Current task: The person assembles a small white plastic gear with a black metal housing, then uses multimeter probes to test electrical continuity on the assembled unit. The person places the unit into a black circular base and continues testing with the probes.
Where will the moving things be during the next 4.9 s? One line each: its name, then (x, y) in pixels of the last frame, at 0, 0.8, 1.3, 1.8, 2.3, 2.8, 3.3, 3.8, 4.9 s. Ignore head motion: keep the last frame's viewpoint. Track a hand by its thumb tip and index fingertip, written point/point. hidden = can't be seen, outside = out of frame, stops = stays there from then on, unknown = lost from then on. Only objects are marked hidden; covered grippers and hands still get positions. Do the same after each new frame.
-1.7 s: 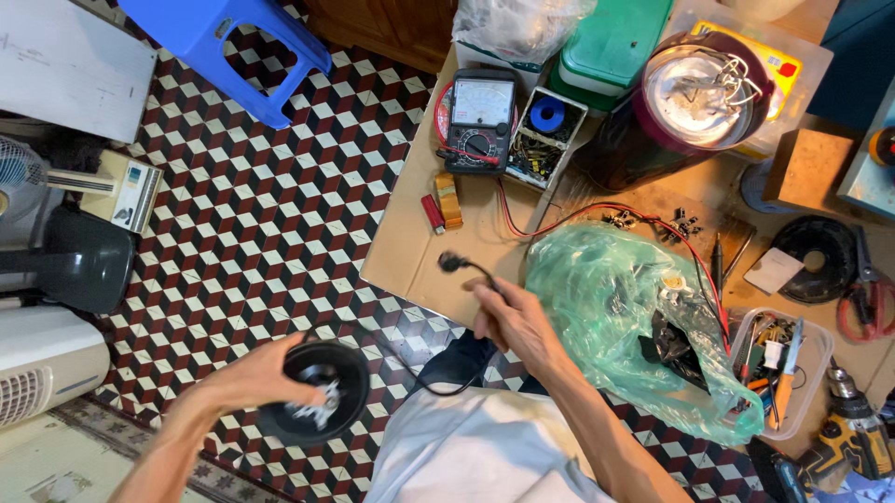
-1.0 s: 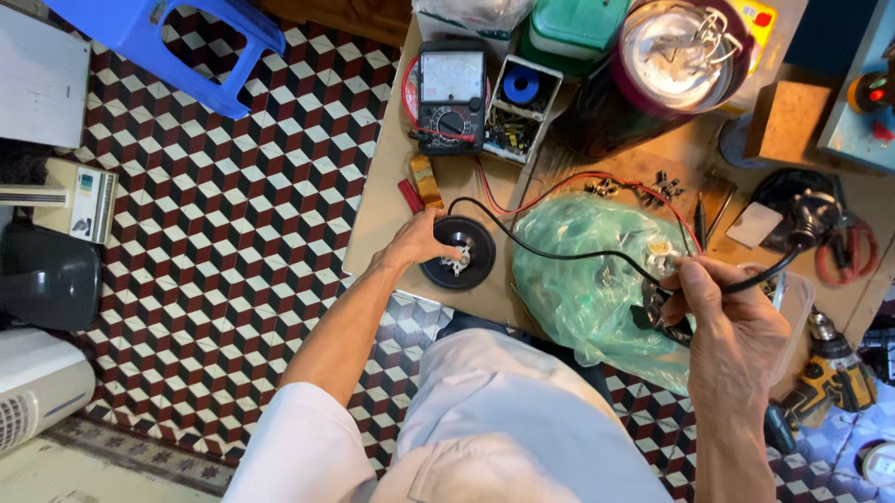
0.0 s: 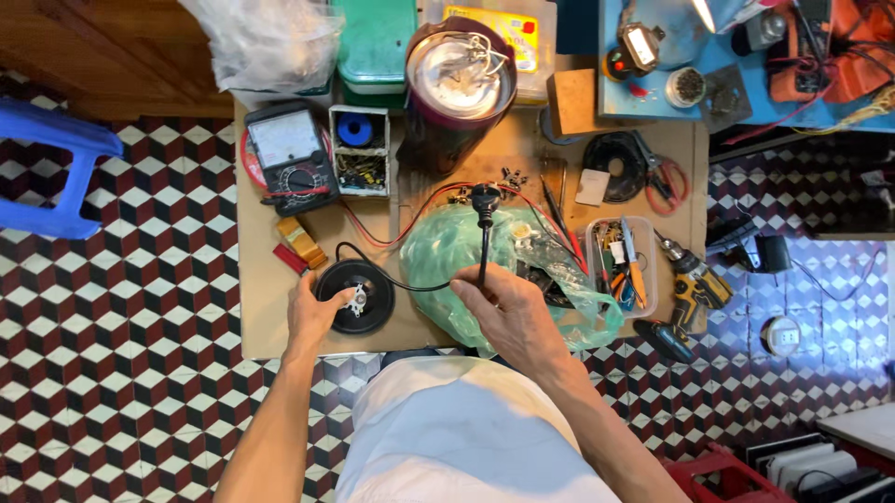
black circular kettle base: (355, 296) (365, 296) (340, 314) stops
black power plug with cord: (485, 200) (449, 208) (333, 285) (307, 394) (319, 396) (341, 366) (377, 362) (388, 393) (386, 388)
red multimeter probe: (578, 251) (578, 251) (578, 251) (564, 228) (525, 199) (471, 278) (401, 329) (384, 332) (376, 298)
black multimeter probe: (551, 205) (551, 205) (551, 205) (551, 205) (523, 208) (478, 258) (391, 355) (393, 382) (387, 374)
left hand: (352, 291)/(316, 269) (372, 279)/(344, 258) (321, 300)/(319, 269) (294, 404)/(291, 389) (294, 414)/(305, 380) (321, 376)/(331, 347) (363, 347)/(371, 326) (375, 382)/(382, 368) (371, 379)/(378, 373)
right hand: (457, 287)/(457, 278) (439, 294)/(444, 286) (561, 220)/(570, 225) (565, 243)/(571, 229) (534, 217)/(542, 203) (482, 296)/(474, 276) (415, 333)/(428, 332) (401, 338)/(409, 333) (381, 299)/(382, 293)

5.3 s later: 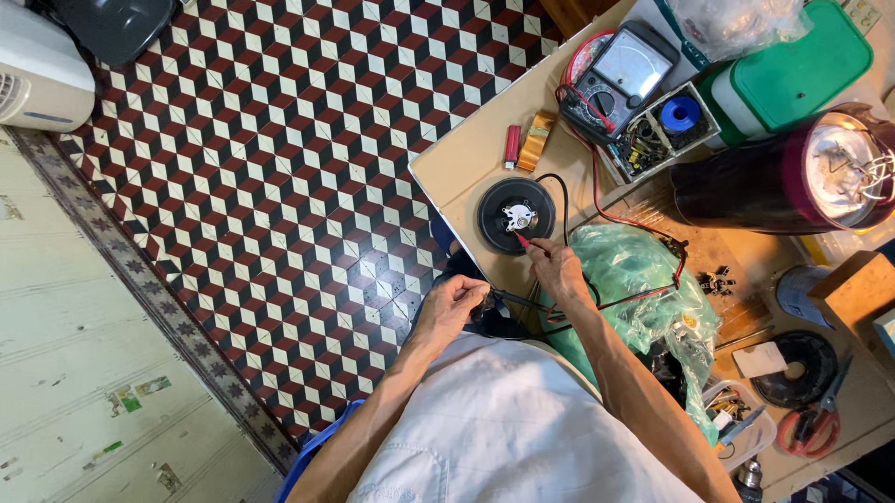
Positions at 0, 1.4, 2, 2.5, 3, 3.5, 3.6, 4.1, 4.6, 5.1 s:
black power plug with cord: (484, 303) (486, 309) (486, 315) (492, 320) (496, 324) (501, 329) (502, 330) (500, 334) (497, 338) (491, 341)
red multimeter probe: (527, 243) (536, 250) (546, 230) (570, 239) (567, 245) (570, 244) (571, 243) (571, 240) (569, 242) (560, 248)
black multimeter probe: (513, 298) (516, 299) (517, 303) (520, 307) (522, 312) (527, 317) (527, 318) (524, 320) (522, 323) (515, 326)
left hand: (484, 288)/(487, 290) (488, 290)/(492, 292) (489, 299)/(491, 302) (493, 302)/(496, 306) (496, 308)/(498, 310) (501, 314)/(503, 316) (501, 315)/(503, 317) (500, 320)/(501, 322) (498, 323)/(500, 322) (491, 325)/(495, 326)
right hand: (532, 248)/(531, 246) (541, 252)/(540, 249) (551, 228)/(535, 222) (552, 241)/(558, 230) (549, 242)/(555, 236) (551, 241)/(552, 238) (553, 240)/(553, 237) (551, 245)/(547, 244) (548, 247)/(547, 245) (541, 251)/(541, 246)

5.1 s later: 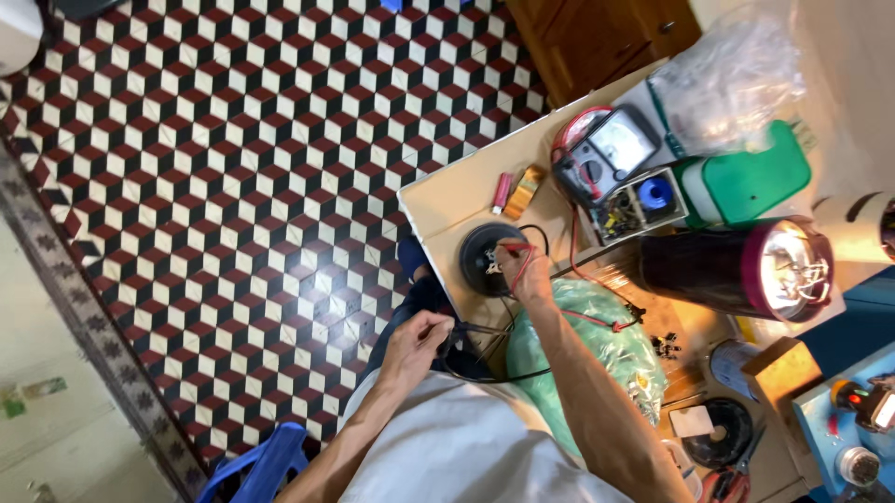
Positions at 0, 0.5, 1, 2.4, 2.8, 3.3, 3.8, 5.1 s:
black power plug with cord: (446, 340) (451, 338) (456, 340) (455, 348) (456, 346) (460, 342) (460, 342) (459, 357)
red multimeter probe: (516, 247) (521, 246) (530, 252) (538, 271) (538, 271) (534, 277) (531, 280) (531, 296)
black multimeter probe: (475, 328) (482, 325) (486, 332) (487, 339) (487, 339) (491, 335) (491, 334) (488, 350)
left hand: (449, 324)/(451, 324) (452, 320)/(455, 319) (458, 328)/(460, 328) (456, 330)/(462, 331) (456, 330)/(460, 331) (460, 325)/(465, 328) (460, 325)/(465, 328) (457, 340)/(463, 341)
right hand: (498, 248)/(498, 243) (506, 247)/(506, 243) (510, 253)/(510, 251) (517, 272)/(516, 270) (515, 273)/(513, 269) (516, 281)/(514, 275) (510, 281)/(508, 272) (516, 297)/(515, 286)

